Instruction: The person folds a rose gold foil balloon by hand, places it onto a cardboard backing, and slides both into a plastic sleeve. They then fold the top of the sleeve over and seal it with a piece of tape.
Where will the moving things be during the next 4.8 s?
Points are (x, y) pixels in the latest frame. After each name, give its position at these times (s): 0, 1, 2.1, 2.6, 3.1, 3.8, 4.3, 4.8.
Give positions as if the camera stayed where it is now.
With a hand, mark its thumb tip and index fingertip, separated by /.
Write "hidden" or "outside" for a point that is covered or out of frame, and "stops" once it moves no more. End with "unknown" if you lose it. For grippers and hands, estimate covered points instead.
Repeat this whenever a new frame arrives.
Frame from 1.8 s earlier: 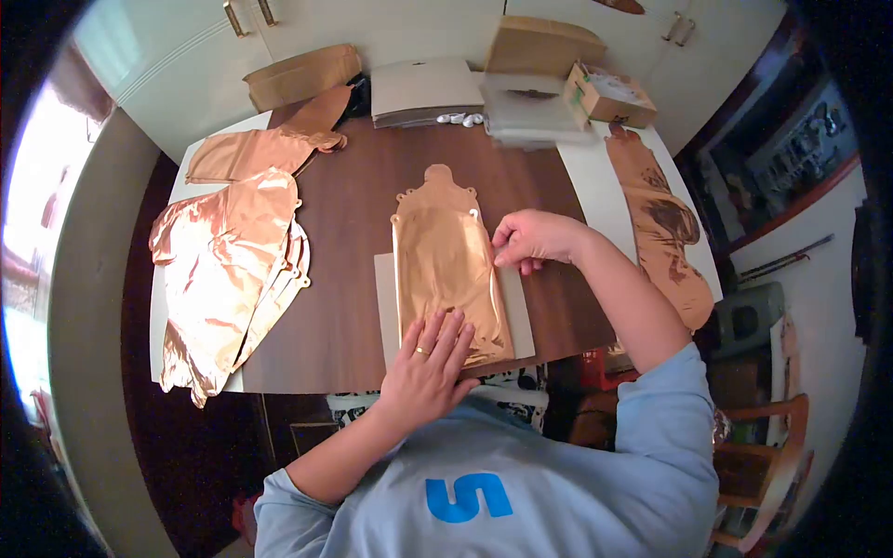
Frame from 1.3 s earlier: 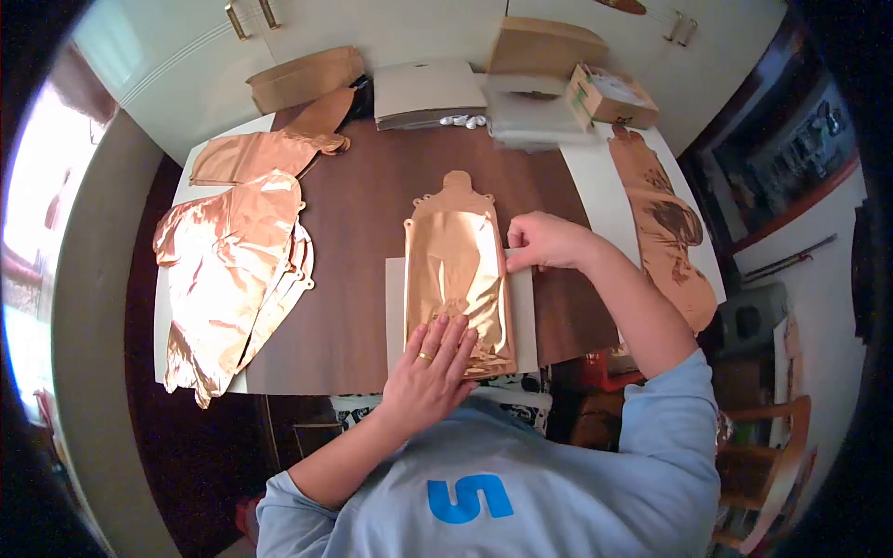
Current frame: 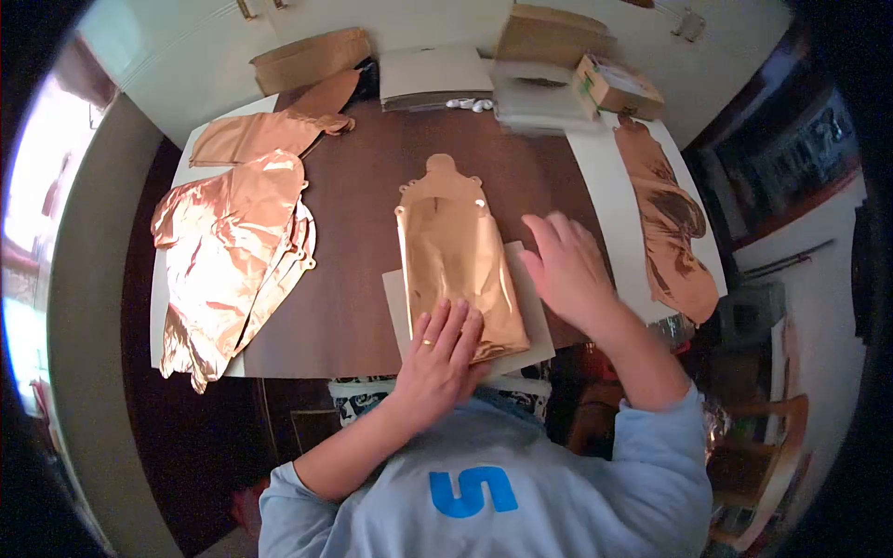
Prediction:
rose gold foil balloon: (455, 262) (447, 268) (457, 281) (453, 273) (452, 267) (454, 268) (466, 297) (464, 342)
cardboard backing card: (467, 315) (461, 321) (466, 331) (463, 328) (469, 326) (471, 324) (477, 355) (471, 388)
left hand: (478, 362)/(475, 315) (423, 332)/(422, 271) (422, 337)/(419, 281) (418, 360)/(426, 333) (507, 368)/(528, 329) (473, 355)/(489, 303) (467, 367)/(481, 312) (392, 357)/(370, 302)
right hand: (529, 259)/(532, 220) (487, 343)/(485, 292) (447, 420)/(434, 376) (449, 416)/(430, 376) (452, 418)/(433, 380) (452, 412)/(434, 376) (564, 367)/(559, 363) (532, 398)/(527, 392)

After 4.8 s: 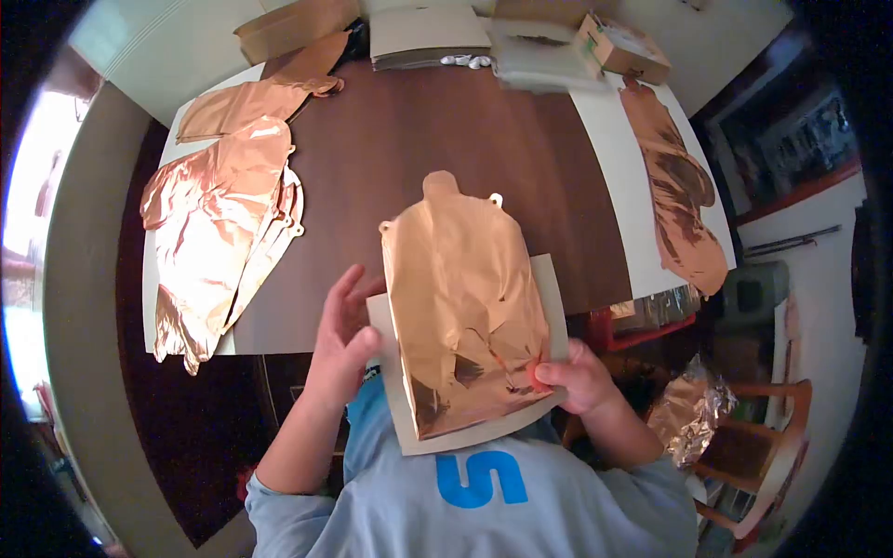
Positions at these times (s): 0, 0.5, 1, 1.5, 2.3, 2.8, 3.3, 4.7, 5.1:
rose gold foil balloon: (463, 310) (470, 326) (474, 338) (480, 440) (476, 275) (470, 269) (451, 280) (459, 276) (451, 264)
cardboard backing card: (472, 360) (471, 381) (475, 391) (480, 446) (463, 291) (460, 285) (451, 295) (505, 167) (442, 265)
left hand: (383, 328)/(361, 268) (423, 351)/(377, 265) (402, 357)/(410, 328) (400, 443)/(403, 424) (476, 294)/(466, 228) (480, 299)/(470, 231) (432, 290)/(425, 228) (461, 297)/(433, 229) (454, 280)/(428, 220)
right hand: (538, 372)/(532, 364) (540, 330)/(525, 293) (535, 345)/(548, 273) (561, 427)/(559, 409) (495, 229)/(506, 230) (509, 292)/(518, 233) (461, 289)/(476, 226) (554, 239)/(563, 240) (533, 283)/(544, 279)

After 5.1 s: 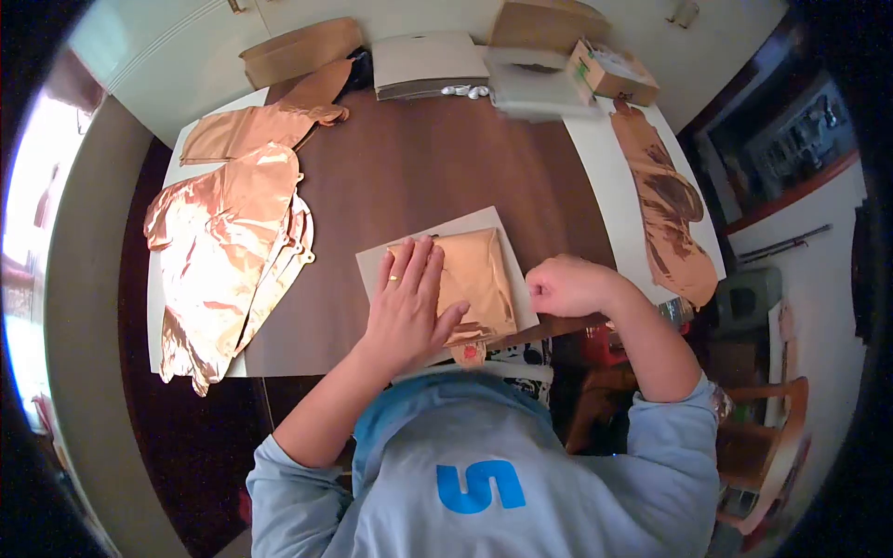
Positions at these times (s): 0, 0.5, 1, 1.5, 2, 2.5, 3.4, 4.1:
rose gold foil balloon: (458, 289) (444, 286) (446, 291) (440, 286) (442, 286) (449, 277) stops
left hand: (461, 304)/(435, 248) (363, 243)/(363, 226) (393, 259)/(388, 248) (430, 351)/(428, 321) (425, 333)/(435, 301) (414, 319)/(422, 290) (402, 314)/(414, 280) (403, 310)/(421, 283)
right hand: (534, 304)/(544, 299) (472, 254)/(458, 227) (459, 243)/(433, 225) (455, 245)/(436, 221) (454, 242)/(437, 219) (525, 343)/(510, 325) (535, 237)/(540, 234) (496, 333)/(481, 323)

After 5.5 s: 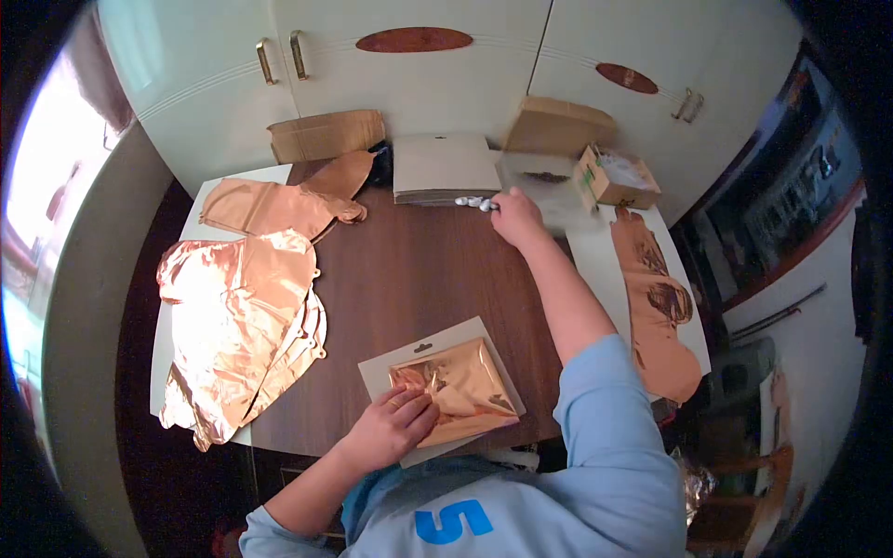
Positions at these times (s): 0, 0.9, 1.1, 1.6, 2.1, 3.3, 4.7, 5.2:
rose gold foil balloon: (455, 391) (455, 387) (455, 389) (455, 398) (450, 401) (444, 402) (523, 400) (568, 385)
cardboard backing card: (442, 389) (442, 389) (442, 389) (442, 389) (442, 389) (442, 389) (516, 399) (559, 388)
left hand: (427, 427)/(434, 408) (421, 421)/(430, 396) (420, 426)/(432, 398) (434, 454)/(437, 408) (456, 433)/(423, 376) (438, 415)/(412, 358) (547, 275)/(537, 271) (540, 198)/(535, 193)
right hand: (496, 211)/(496, 206) (465, 415)/(463, 402) (458, 417)/(454, 397) (493, 451)/(489, 430) (462, 386)/(462, 341) (463, 372)/(465, 332) (547, 427)/(537, 419) (593, 417)/(573, 424)

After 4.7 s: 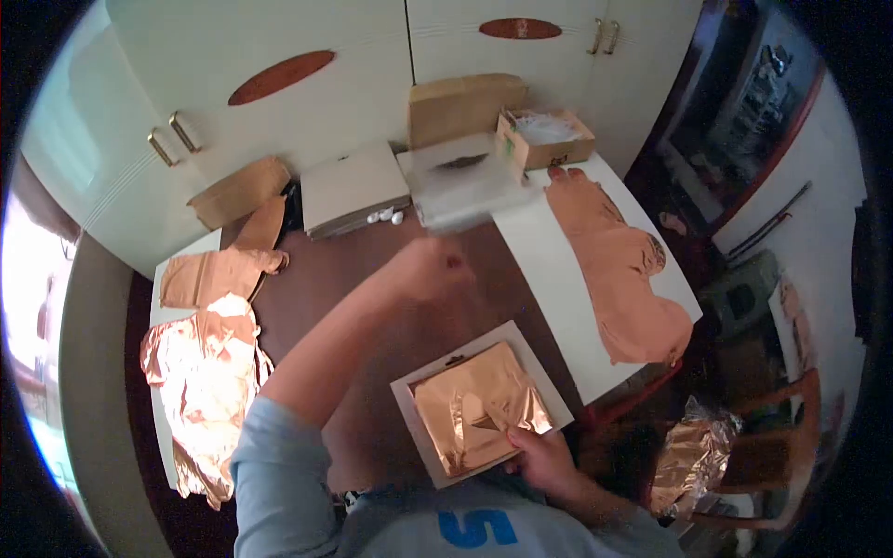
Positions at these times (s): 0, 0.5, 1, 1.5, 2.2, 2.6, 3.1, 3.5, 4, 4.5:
rose gold foil balloon: (479, 407) (528, 380) (552, 381) (465, 459) (460, 462) (454, 458) (423, 463) (412, 491) (415, 517) (419, 506)
cardboard backing card: (480, 403) (529, 376) (553, 375) (462, 463) (456, 463) (450, 457) (422, 461) (411, 488) (412, 514) (416, 500)
clear plastic sleeve: (467, 179) (474, 178) (477, 177) (414, 356) (384, 397) (386, 403) (366, 404) (368, 450) (390, 470) (402, 476)
left hand: (467, 274)/(458, 271) (459, 186)/(454, 181) (464, 157)/(456, 156) (409, 405)/(416, 380) (389, 435)/(383, 428) (396, 445)/(392, 433) (353, 448)/(344, 413) (382, 508)/(386, 497) (347, 497)/(359, 472) (367, 526)/(383, 512)
right hand: (509, 432)/(501, 423) (562, 409)/(543, 419) (585, 411)/(571, 412) (510, 453)/(498, 453) (496, 477)/(491, 467) (481, 482)/(478, 464) (456, 485)/(451, 477) (464, 510)/(457, 497) (480, 459)/(464, 453) (490, 473)/(478, 461)

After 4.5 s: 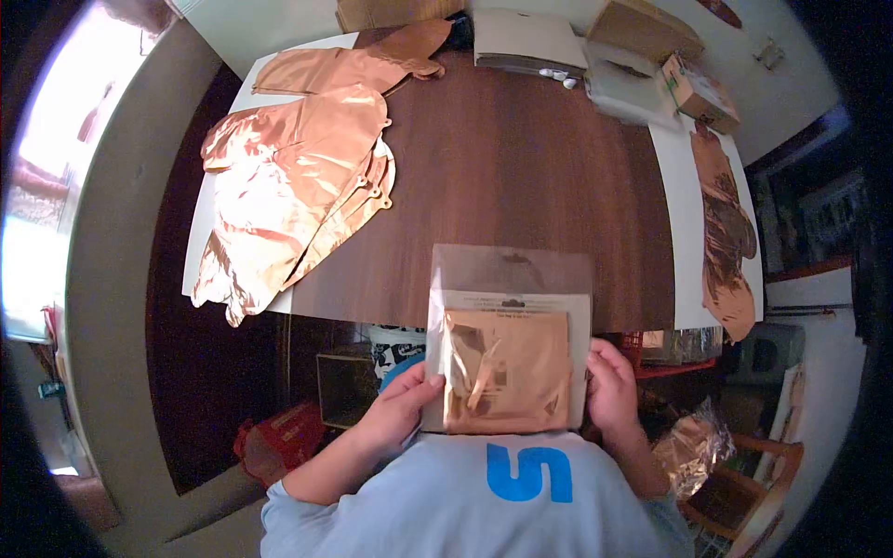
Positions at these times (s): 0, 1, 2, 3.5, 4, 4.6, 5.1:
rose gold foil balloon: (507, 371) (546, 235) (549, 232) (568, 299) (559, 304) (550, 282) (547, 276)
cardboard backing card: (508, 363) (543, 234) (546, 225) (561, 290) (554, 295) (543, 275) (542, 270)
clear plastic sleeve: (509, 328) (537, 213) (534, 199) (561, 246) (550, 235) (525, 168) (517, 163)
left hand: (440, 381)/(460, 368) (481, 255)/(493, 186) (488, 227)/(492, 165) (535, 271)/(543, 227) (510, 205)/(519, 180) (484, 146)/(500, 122) (473, 237)/(491, 219)
right hand: (586, 358)/(575, 342) (570, 322)/(574, 296) (525, 320)/(536, 269) (577, 353)/(559, 348) (574, 339)/(554, 342) (571, 317)/(554, 326) (602, 296)/(605, 285)

